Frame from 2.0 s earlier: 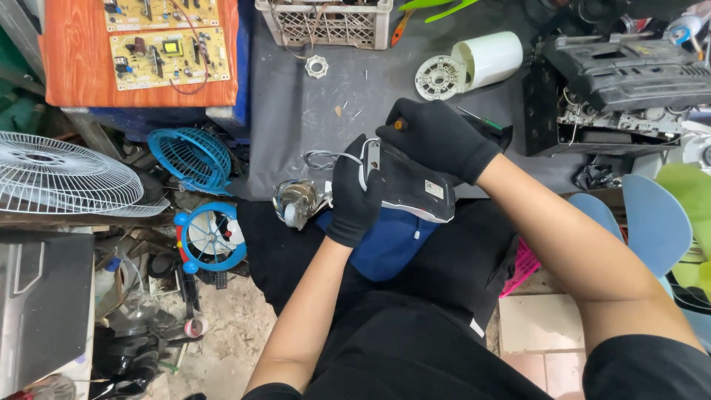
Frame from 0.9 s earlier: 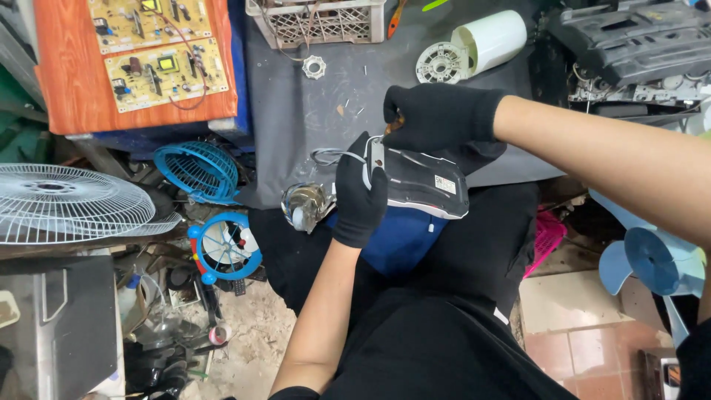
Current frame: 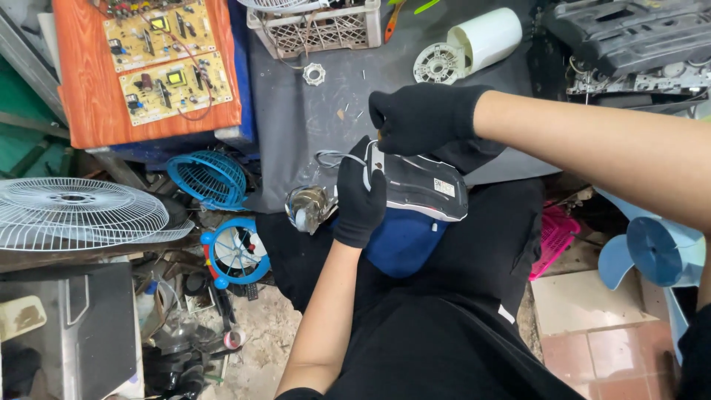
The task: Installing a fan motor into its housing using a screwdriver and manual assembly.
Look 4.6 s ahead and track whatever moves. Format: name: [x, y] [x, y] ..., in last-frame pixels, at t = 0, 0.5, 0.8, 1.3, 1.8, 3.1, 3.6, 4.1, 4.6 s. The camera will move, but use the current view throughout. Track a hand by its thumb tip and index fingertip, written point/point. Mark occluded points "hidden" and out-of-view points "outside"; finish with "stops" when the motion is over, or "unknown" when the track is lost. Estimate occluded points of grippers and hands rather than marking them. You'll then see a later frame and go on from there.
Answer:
white fan stand with black base plate and motor: [411, 186] [412, 181] [411, 177] [389, 184] [384, 197] [378, 200] [357, 204] [350, 204] [364, 199]
stubby amber-handled screwdriver: [381, 133] [382, 132] [397, 122] [415, 110] [422, 97] stops
left hand: [376, 169]/[370, 140] [377, 164]/[372, 137] [369, 165]/[362, 137] [331, 182]/[324, 149] [340, 164]/[340, 132] [355, 169]/[343, 148] [345, 170]/[338, 145] [334, 172]/[328, 146] [338, 160]/[337, 134]
right hand: [382, 146]/[385, 122] [384, 136]/[389, 125] [374, 122]/[382, 117] [406, 117]/[413, 96] [369, 194]/[350, 146] [369, 188]/[360, 158] [355, 196]/[346, 161] [344, 195]/[335, 161] [355, 186]/[343, 153]

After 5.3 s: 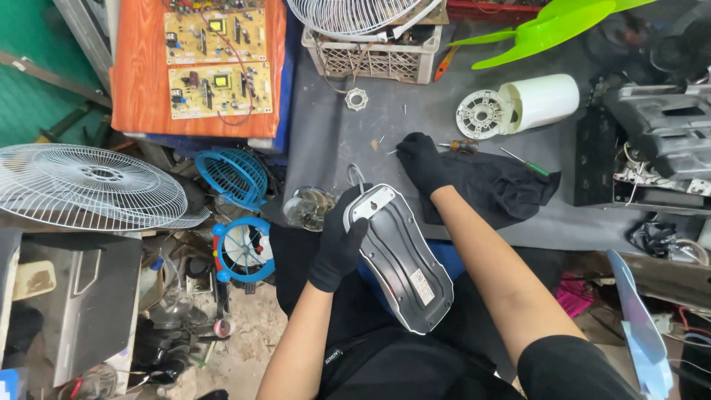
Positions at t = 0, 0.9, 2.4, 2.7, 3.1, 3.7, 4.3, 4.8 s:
white fan stand with black base plate and motor: [394, 253] [406, 249] [429, 265] [428, 263] [429, 260] stops
left hand: [363, 214]/[367, 184] [379, 207]/[374, 176] [417, 216]/[407, 186] [416, 214]/[406, 185] [414, 213]/[407, 184] [414, 214]/[406, 184] [416, 219]/[411, 190] [418, 214]/[407, 184]
right hand: [399, 153]/[397, 146] [438, 136]/[439, 132] [411, 229]/[407, 214] [410, 223]/[408, 212] [410, 220]/[409, 214] [411, 218]/[416, 215] [411, 218]/[419, 217] [411, 218]/[421, 216]

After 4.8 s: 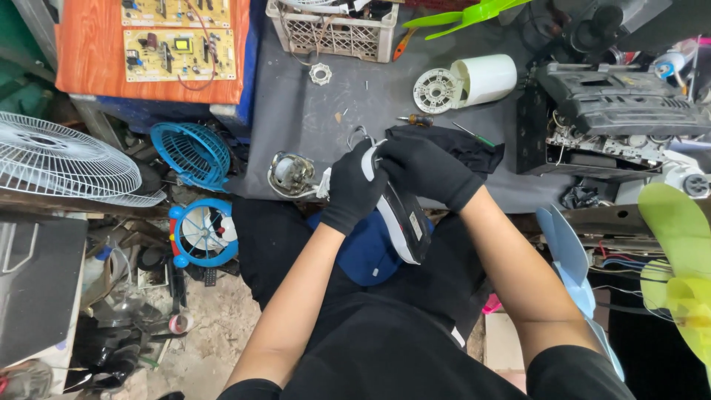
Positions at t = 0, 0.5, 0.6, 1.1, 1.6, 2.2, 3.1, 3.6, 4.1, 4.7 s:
white fan stand with black base plate and motor: [396, 206] [393, 205] [392, 205] [394, 206] [394, 207] [393, 185] [373, 208] [371, 201] [370, 188] [368, 189]
left hand: [381, 168]/[371, 139] [377, 166]/[368, 139] [377, 166]/[369, 138] [379, 168]/[372, 140] [380, 166]/[373, 139] [387, 193]/[376, 141] [361, 197]/[362, 156] [352, 190]/[354, 166] [345, 181]/[344, 146] [345, 178]/[340, 167]
right hand: [375, 161]/[384, 159] [370, 161]/[379, 159] [368, 159]/[380, 161] [373, 159]/[386, 158] [373, 160]/[388, 161] [394, 158]/[396, 162] [374, 162]/[375, 156] [376, 153]/[377, 153] [368, 141]/[371, 147] [421, 128]/[424, 109]

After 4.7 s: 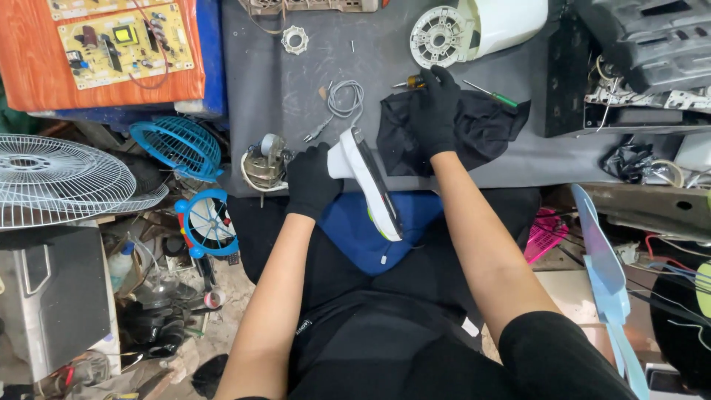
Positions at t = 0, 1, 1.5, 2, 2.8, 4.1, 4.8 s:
white fan stand with black base plate and motor: [362, 181] [365, 188] [367, 187] [363, 173] [359, 152] stops
stubby amber-handled screwdriver: [414, 82] [409, 86] [414, 90] [413, 91] [404, 94] [374, 89] [375, 88]
left hand: [334, 172]/[327, 160] [337, 189]/[327, 153] [337, 188]/[330, 138] [332, 172]/[328, 128] [329, 154]/[325, 113] [325, 140]/[323, 109] [325, 140]/[323, 105]
right hand: [421, 97]/[423, 72] [410, 94]/[424, 79] [412, 89]/[426, 79] [411, 91]/[426, 80] [400, 99]/[421, 79] [393, 63]/[388, 64] [382, 72]/[377, 67]

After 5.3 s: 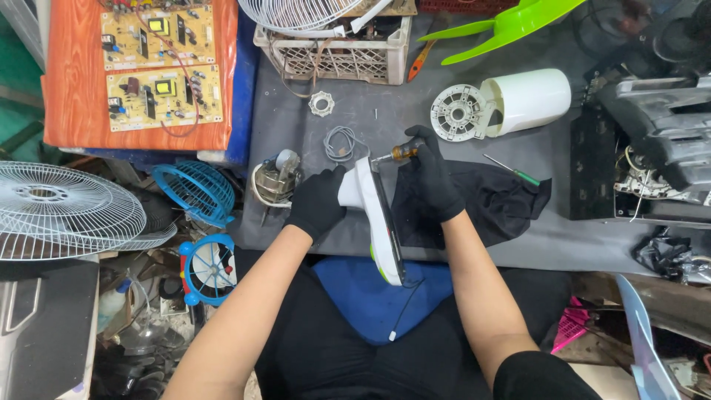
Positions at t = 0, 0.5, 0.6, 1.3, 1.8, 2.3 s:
right hand: [418, 143]/[409, 134] [420, 146]/[406, 136] [417, 141]/[407, 141] [403, 158]/[409, 148] [413, 139]/[402, 128] [410, 147]/[406, 136]

